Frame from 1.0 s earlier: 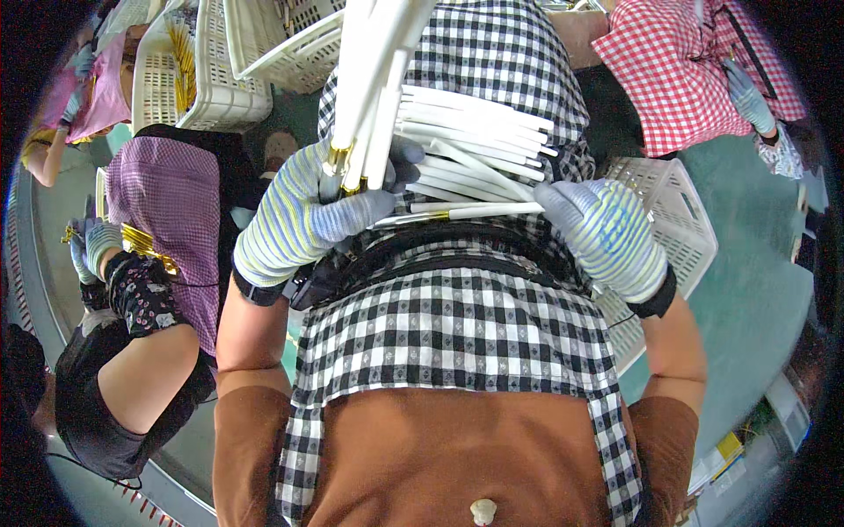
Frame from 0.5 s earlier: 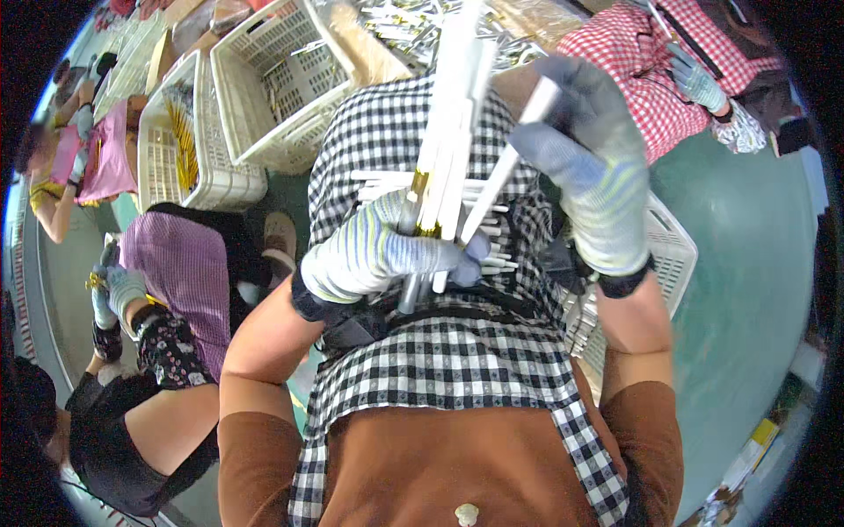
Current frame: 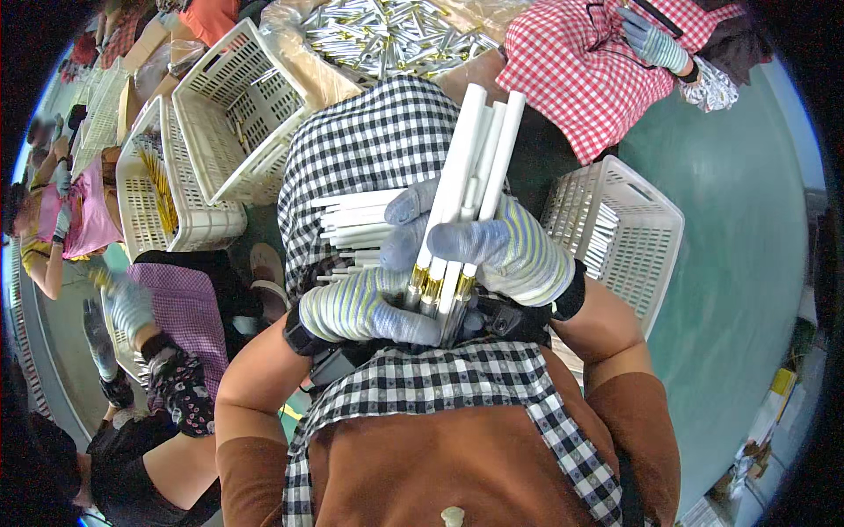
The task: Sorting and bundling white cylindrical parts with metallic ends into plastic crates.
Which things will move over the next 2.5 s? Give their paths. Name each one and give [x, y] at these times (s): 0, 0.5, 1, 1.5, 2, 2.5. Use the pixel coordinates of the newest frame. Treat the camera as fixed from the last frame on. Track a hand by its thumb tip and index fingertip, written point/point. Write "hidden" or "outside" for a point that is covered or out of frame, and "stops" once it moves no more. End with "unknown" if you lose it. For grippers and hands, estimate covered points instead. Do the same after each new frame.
bundle of white tubes with metallic ends: [464, 204] [388, 181] [419, 190] [333, 196] [184, 248] [487, 217]
white tube: hidden hidden hidden [429, 288] [425, 260] hidden
left hand: [446, 336]/[472, 305] [429, 292]/[437, 260] [435, 313]/[447, 249] [399, 255]/[399, 220] [289, 287]/[257, 213] [457, 314]/[464, 298]
right hand: [431, 240]/[390, 206] [419, 222]/[439, 137] [427, 262]/[438, 234] [448, 279]/[458, 269] [482, 242]/[486, 231] [448, 251]/[441, 252]

